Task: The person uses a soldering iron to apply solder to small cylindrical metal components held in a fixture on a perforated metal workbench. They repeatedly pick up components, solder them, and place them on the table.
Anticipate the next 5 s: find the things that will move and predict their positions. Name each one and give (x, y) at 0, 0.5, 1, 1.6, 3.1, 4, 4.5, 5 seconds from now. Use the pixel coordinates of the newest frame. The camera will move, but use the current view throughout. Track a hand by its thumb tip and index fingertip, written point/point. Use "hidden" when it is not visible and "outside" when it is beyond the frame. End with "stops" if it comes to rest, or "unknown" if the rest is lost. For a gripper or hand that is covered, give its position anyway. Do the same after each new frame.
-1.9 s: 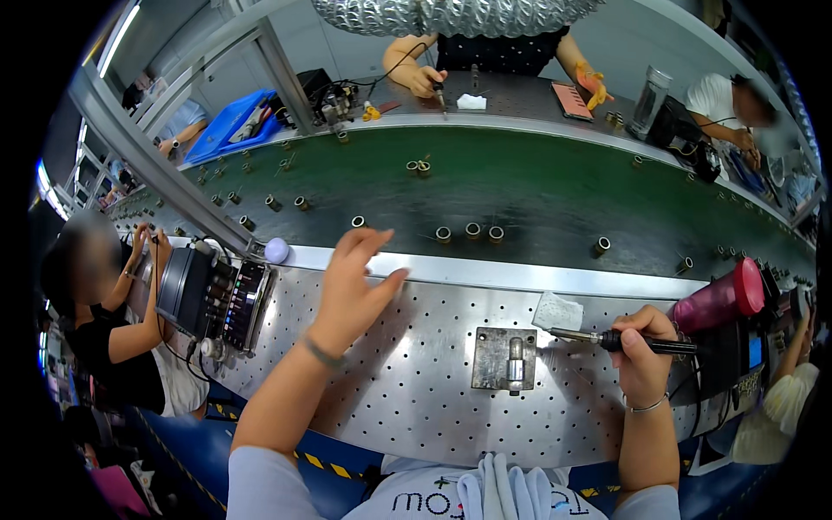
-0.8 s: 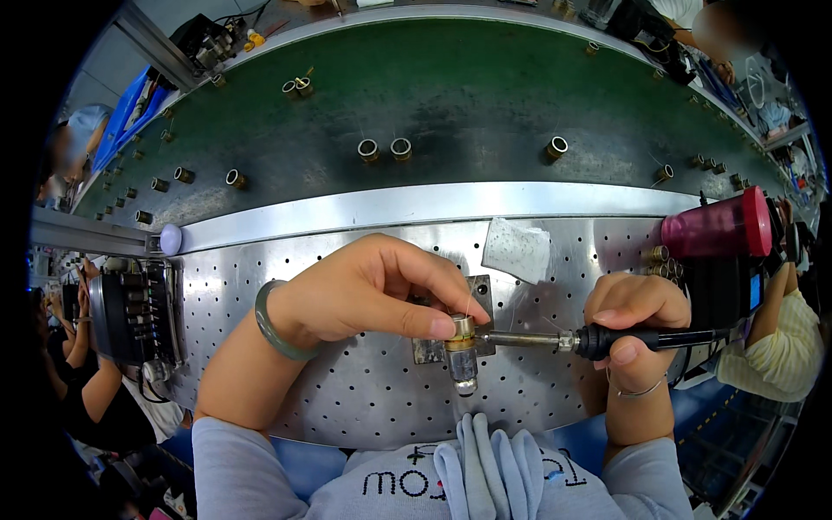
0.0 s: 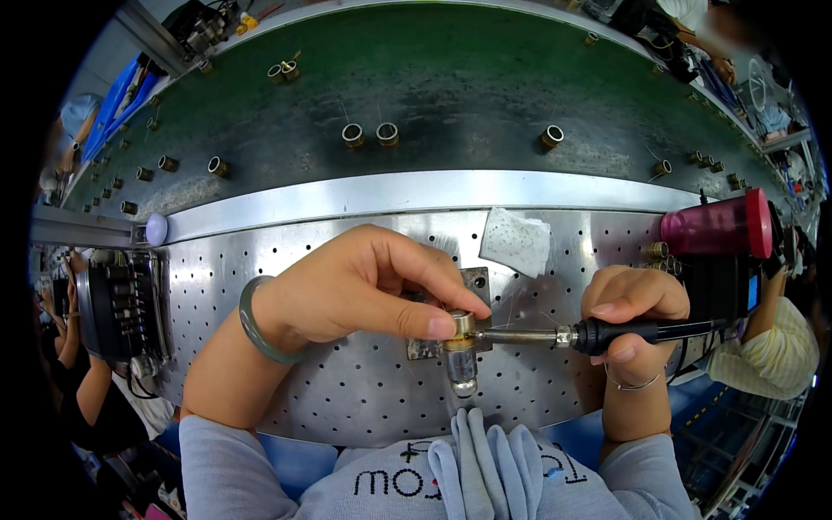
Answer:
left hand: (449, 339)/(480, 309) (451, 337)/(482, 307) (449, 337)/(481, 308) (447, 344)/(482, 308) (419, 325)/(477, 274) (448, 331)/(477, 307) stops

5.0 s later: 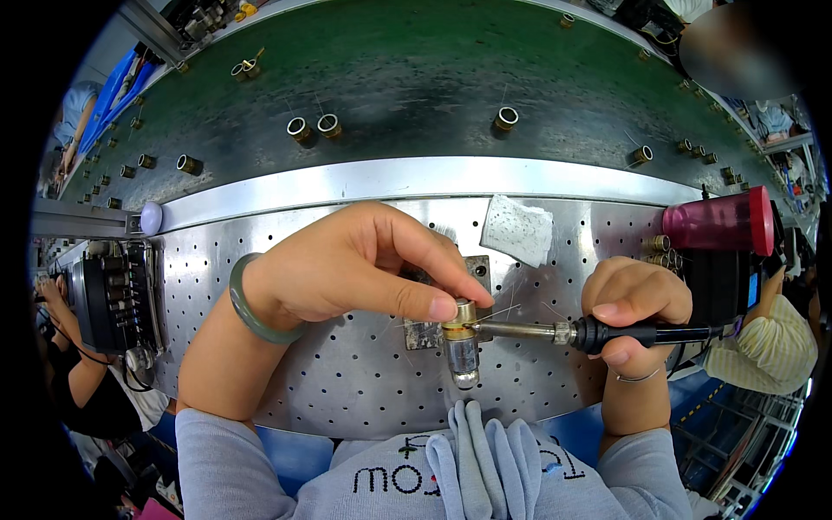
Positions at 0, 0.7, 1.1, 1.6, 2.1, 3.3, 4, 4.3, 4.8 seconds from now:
black-handled soldering iron: (595, 334) (596, 335) (601, 331) (619, 319) (616, 315) (610, 315) (601, 326) stops
small brass cylinder with wires: (460, 316) (464, 315) (463, 315) (469, 318) (213, 94) (198, 116) stops
small brass cylinder with wires: (299, 129) (299, 129) (299, 129) (299, 129) (299, 129) (457, 305) (465, 316) stops
left hand: (447, 326)/(483, 297) (449, 330)/(483, 297) (451, 332)/(482, 298) (449, 329)/(483, 294) (223, 103)/(216, 91) (439, 325)/(468, 284) (442, 337)/(469, 303) stops
right hand: (590, 355)/(607, 314) (591, 358)/(607, 314) (595, 355)/(611, 310) (623, 327)/(634, 299) (627, 322)/(630, 293) (623, 324)/(630, 294) (600, 347)/(613, 306) (603, 346)/(613, 307) (595, 348)/(608, 310)

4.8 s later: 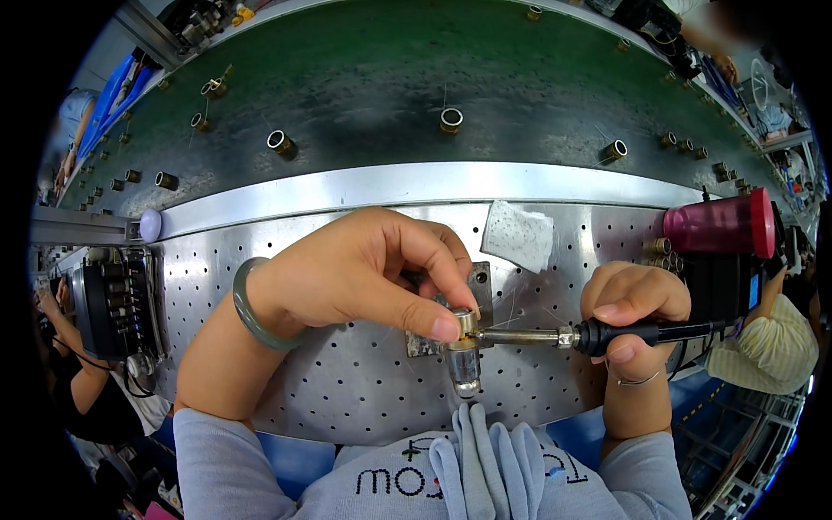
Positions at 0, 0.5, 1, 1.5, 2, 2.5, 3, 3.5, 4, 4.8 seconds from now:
black-handled soldering iron: (598, 337) (601, 339) (599, 339) (598, 343) (611, 333) (598, 338) (602, 333) (614, 329) (614, 332) (600, 338)
left hand: (445, 345)/(470, 310) (447, 346)/(472, 311) (448, 346)/(474, 313) (448, 345)/(473, 314) (445, 347)/(474, 310) (449, 345)/(472, 313) (443, 345)/(481, 310) (448, 320)/(500, 248) (448, 338)/(483, 308) (451, 339)/(489, 303)
right hand: (596, 355)/(609, 317) (600, 362)/(613, 316) (598, 359)/(612, 317) (595, 364)/(610, 323) (615, 349)/(628, 311) (595, 364)/(611, 318) (602, 351)/(618, 315) (622, 343)/(629, 307) (609, 356)/(623, 309) (595, 362)/(612, 317)

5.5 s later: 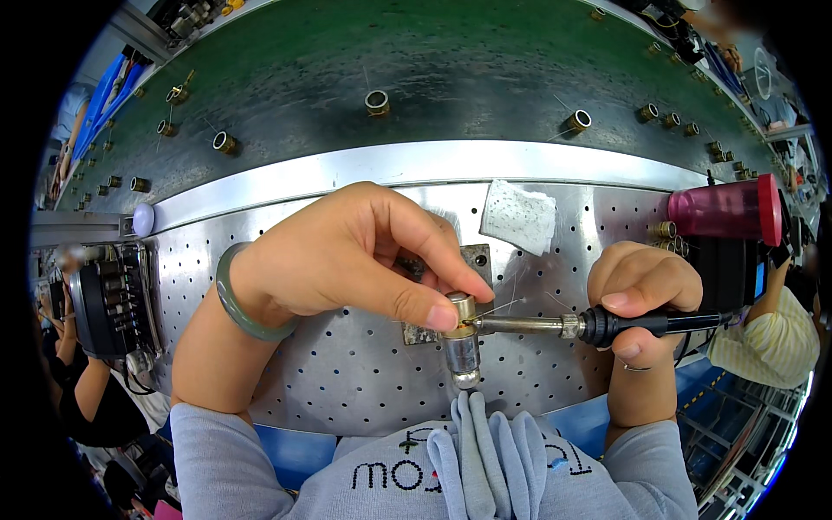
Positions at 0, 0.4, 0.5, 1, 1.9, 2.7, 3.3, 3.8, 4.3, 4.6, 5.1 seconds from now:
black-handled soldering iron: (602, 326) (600, 327) (598, 328) (622, 310) (624, 310) (602, 322) (602, 318) (604, 322) (602, 325) (602, 327) (608, 320)
small brass cylinder with wires: (460, 311) (457, 311) (457, 311) (444, 275) (193, 105) stops
small brass cylinder with wires: (377, 103) (377, 103) (377, 103) (377, 103) (371, 125) (458, 314) stops
left hand: (449, 335)/(484, 288) (445, 336)/(481, 290) (446, 335)/(483, 290) (429, 270)/(458, 234) (375, 149)/(385, 122) (438, 335)/(473, 293) stops
right hand: (599, 352)/(614, 303) (595, 352)/(613, 305) (596, 350)/(613, 306) (634, 319)/(640, 284) (632, 324)/(640, 286) (599, 341)/(616, 302) (600, 345)/(617, 301) (604, 347)/(619, 297) (598, 346)/(616, 302) (596, 347)/(614, 303) (612, 351)/(622, 295)

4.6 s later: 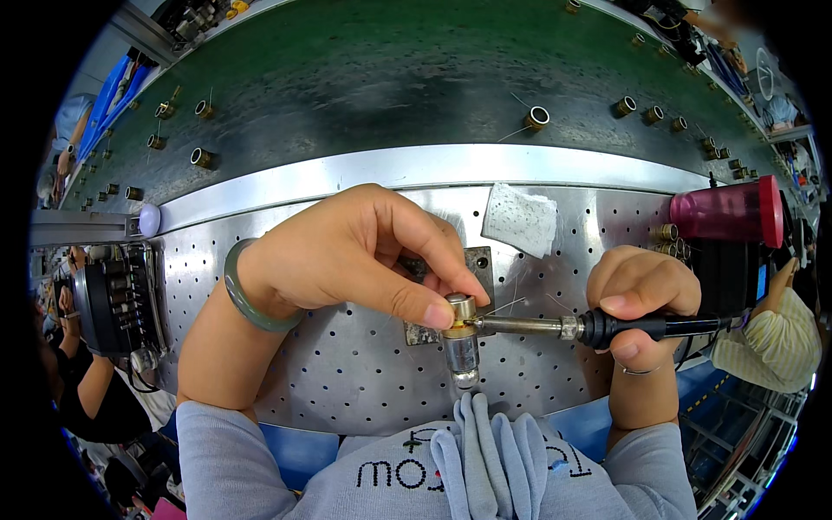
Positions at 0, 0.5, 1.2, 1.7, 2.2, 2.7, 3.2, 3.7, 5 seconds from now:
black-handled soldering iron: (602, 328) (609, 321) (600, 324) (599, 325) (600, 324) (621, 311) (615, 315) (615, 319) (602, 326)
right hand: (596, 347)/(614, 304) (613, 351)/(622, 296) (597, 343)/(614, 301) (600, 346)/(616, 303) (600, 347)/(613, 302) (632, 322)/(638, 286) (621, 336)/(630, 291) (611, 337)/(629, 294) (599, 356)/(616, 304)

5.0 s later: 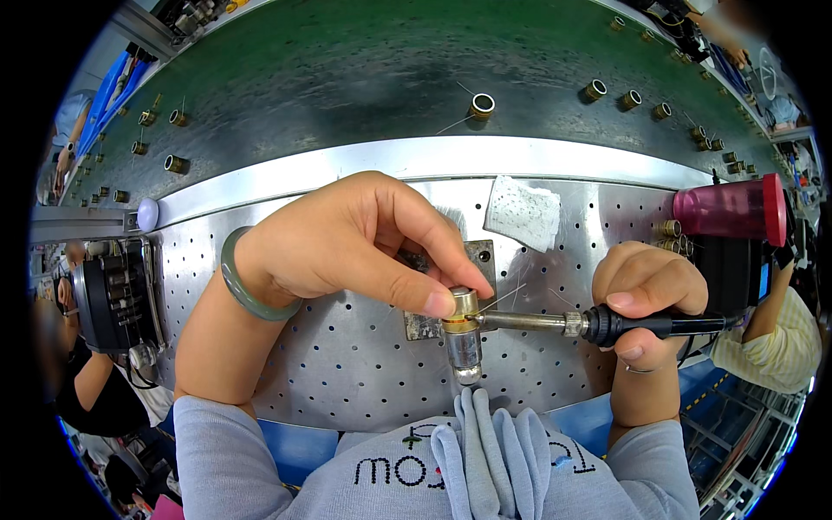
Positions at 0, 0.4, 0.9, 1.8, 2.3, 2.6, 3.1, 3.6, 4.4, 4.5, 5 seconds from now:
black-handled soldering iron: (605, 325) (603, 326) (600, 328) (618, 315) (602, 322) (601, 325) (634, 302) (644, 303) (643, 278) (639, 280) (633, 281)
small brass cylinder with wires: (462, 305) (452, 308) (454, 307) (450, 307) (457, 308) (451, 313) (442, 291) (205, 91) (193, 81) stops
small brass cylinder with wires: (481, 107) (481, 107) (481, 107) (481, 107) (481, 107) (481, 107) (481, 107) (481, 107) (445, 254) (449, 283) (460, 320)
left hand: (441, 320)/(481, 285) (436, 329)/(473, 288) (440, 329)/(475, 292) (432, 326)/(475, 281) (439, 329)/(475, 287) (432, 329)/(474, 287) (427, 278)/(467, 244) (222, 93)/(207, 70) (426, 257)/(442, 223) (427, 277)/(448, 249) (390, 303)/(429, 231)
right hand: (601, 356)/(619, 302) (603, 356)/(617, 300) (601, 354)/(615, 302) (621, 340)/(633, 294) (602, 346)/(619, 298) (600, 347)/(618, 304) (660, 316)/(655, 276) (659, 313)/(660, 278) (655, 276)/(650, 260) stops

